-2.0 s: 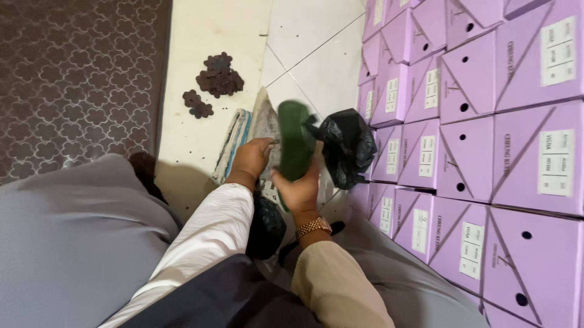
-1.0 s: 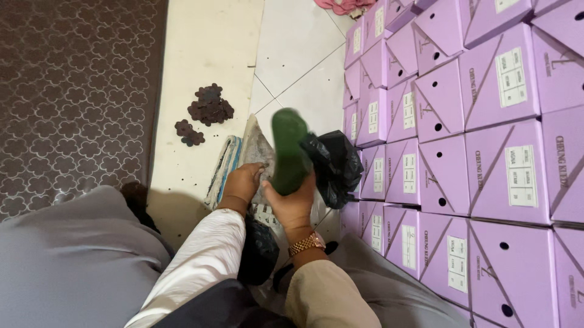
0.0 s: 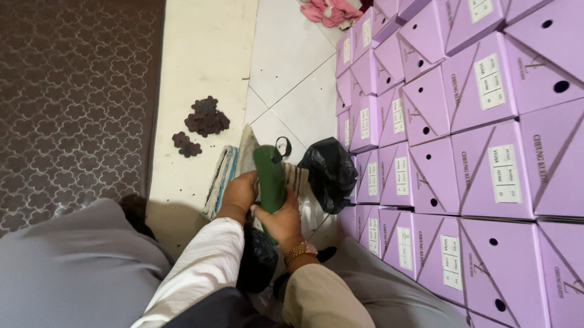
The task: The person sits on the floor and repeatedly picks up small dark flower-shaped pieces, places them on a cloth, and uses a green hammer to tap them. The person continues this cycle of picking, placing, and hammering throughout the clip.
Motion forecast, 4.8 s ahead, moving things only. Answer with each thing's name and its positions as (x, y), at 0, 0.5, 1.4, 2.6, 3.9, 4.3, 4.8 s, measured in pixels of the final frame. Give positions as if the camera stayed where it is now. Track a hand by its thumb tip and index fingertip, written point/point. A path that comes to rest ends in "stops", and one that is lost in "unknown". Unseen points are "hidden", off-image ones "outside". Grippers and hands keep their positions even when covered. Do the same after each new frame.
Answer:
green shoe-last hammer: (271, 182) (301, 161) (299, 157) (275, 187) (276, 182) (341, 166) (294, 155)
right hand: (255, 209)/(282, 186) (265, 184)/(284, 165) (269, 183)/(298, 163) (265, 213)/(286, 187) (267, 211)/(288, 186) (283, 177)/(297, 171) (272, 185)/(302, 165)

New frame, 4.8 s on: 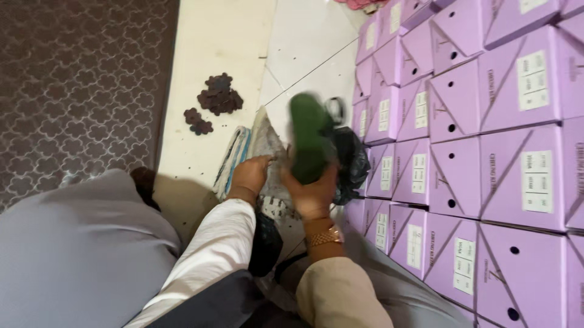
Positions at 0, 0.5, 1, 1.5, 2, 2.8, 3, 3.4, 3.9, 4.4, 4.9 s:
green shoe-last hammer: (308, 141) (301, 173) (318, 189) (319, 179) (323, 189) stops
thin metal punch: (273, 159) (273, 159) (274, 159) (272, 160) (271, 163) (281, 161) (288, 161) (292, 158) (288, 156) (287, 159) (290, 162)
dark flower-shaped piece: (270, 163) (270, 163) (270, 163) (270, 163) (265, 162) (269, 152) (277, 146) (288, 147) (280, 144) (282, 145) (261, 131)
left hand: (266, 161)/(270, 158) (266, 164)/(271, 161) (266, 163)/(270, 159) (263, 164)/(270, 160) (262, 169)/(262, 147) (274, 155)/(269, 147) (279, 151)/(276, 145) (284, 151)/(283, 147) (275, 149)/(275, 143) (278, 148)/(277, 144) (263, 132)/(256, 120)
right hand: (285, 170)/(318, 152) (284, 192)/(308, 173) (300, 197)/(324, 197) (309, 176)/(324, 167) (274, 168)/(276, 161) (285, 167)/(289, 166) (288, 167)/(293, 164) (296, 165)/(295, 170) (288, 163)/(292, 163) (294, 159)/(283, 167) (295, 168)/(286, 176)

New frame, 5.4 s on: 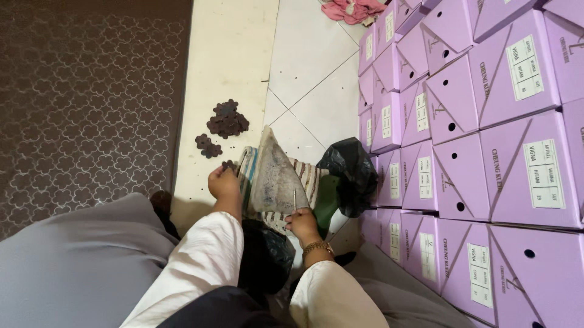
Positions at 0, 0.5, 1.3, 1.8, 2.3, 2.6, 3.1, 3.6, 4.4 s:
thin metal punch: (295, 200) (292, 201) (287, 202) (287, 202) (290, 204) (290, 191) (277, 185) (278, 184) (276, 176)
left hand: (228, 157)/(221, 157) (269, 241)/(271, 236) (269, 244)/(267, 245) (263, 184)/(264, 174) (261, 182)/(266, 176) (264, 188)/(260, 173) (266, 187)/(261, 174) (261, 190)/(252, 169) (266, 188)/(268, 180)
right hand: (292, 208)/(292, 207) (287, 207)/(288, 210) (284, 208)/(292, 210) (284, 209)/(288, 211) (288, 213)/(291, 214) (291, 198)/(294, 197) (282, 190)/(284, 190) (279, 187)/(284, 187) (275, 175)/(280, 174)

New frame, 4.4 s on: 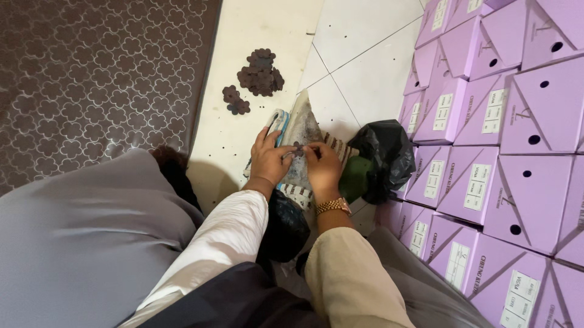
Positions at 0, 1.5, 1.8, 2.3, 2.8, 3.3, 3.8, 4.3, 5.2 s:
left hand: (291, 158)/(295, 150) (291, 159)/(290, 147) (291, 160)/(290, 147) (291, 152)/(289, 138) (296, 155)/(296, 129) (293, 156)/(293, 148) (293, 156)/(294, 148) (302, 154)/(307, 147) (306, 150)/(303, 145)
right hand: (305, 148)/(309, 147) (307, 152)/(308, 147) (306, 151)/(306, 148) (305, 151)/(306, 142) (308, 150)/(309, 136) (311, 152)/(311, 143) (309, 152)/(308, 144) (304, 152)/(314, 130) (337, 193)/(354, 198)

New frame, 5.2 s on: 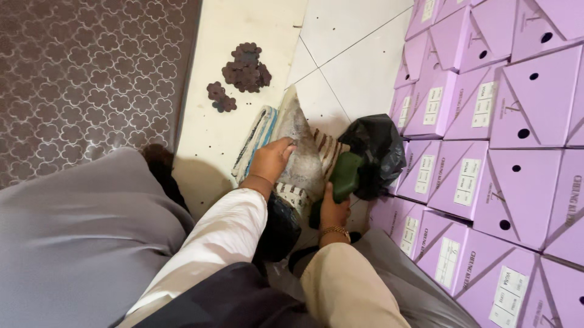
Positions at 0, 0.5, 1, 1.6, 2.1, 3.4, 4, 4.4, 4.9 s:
green shoe-last hammer: (342, 179) (346, 180) (323, 152) (316, 152) (301, 163) (373, 148) (314, 159) (337, 155) (316, 156)
right hand: (327, 189)/(345, 194) (335, 183)/(334, 189) (292, 174)/(328, 148) (297, 176)/(323, 158) (289, 188)/(314, 167) (309, 167)/(331, 151) (296, 182)/(342, 154) (299, 173)/(320, 153) (296, 177)/(326, 155)

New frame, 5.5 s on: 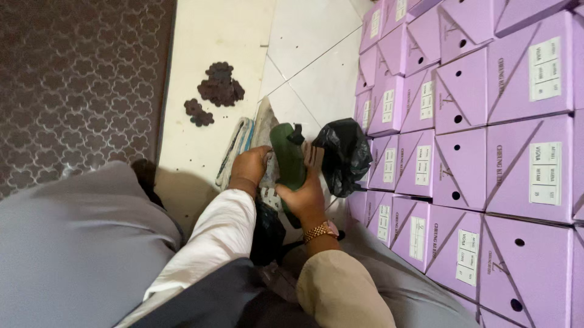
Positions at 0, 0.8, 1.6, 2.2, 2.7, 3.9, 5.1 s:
green shoe-last hammer: (289, 162) (289, 163) (294, 164) (321, 189) (329, 190) stops
thin metal punch: hidden hidden hidden (270, 152) (279, 152) (294, 143) (287, 173)
dark flower-shaped piece: hidden hidden hidden (267, 156) (278, 148) (290, 132) (221, 103)
left hand: (267, 154)/(271, 148) (267, 156)/(273, 151) (267, 156)/(272, 152) (268, 156)/(268, 152) (275, 157)/(274, 150) (284, 139)/(283, 133) (225, 106)/(213, 102)
right hand: (280, 185)/(299, 164) (278, 185)/(297, 164) (279, 185)/(300, 168) (310, 195)/(326, 195) (281, 159)/(282, 154) (297, 152)/(295, 154) (287, 182)/(285, 184)

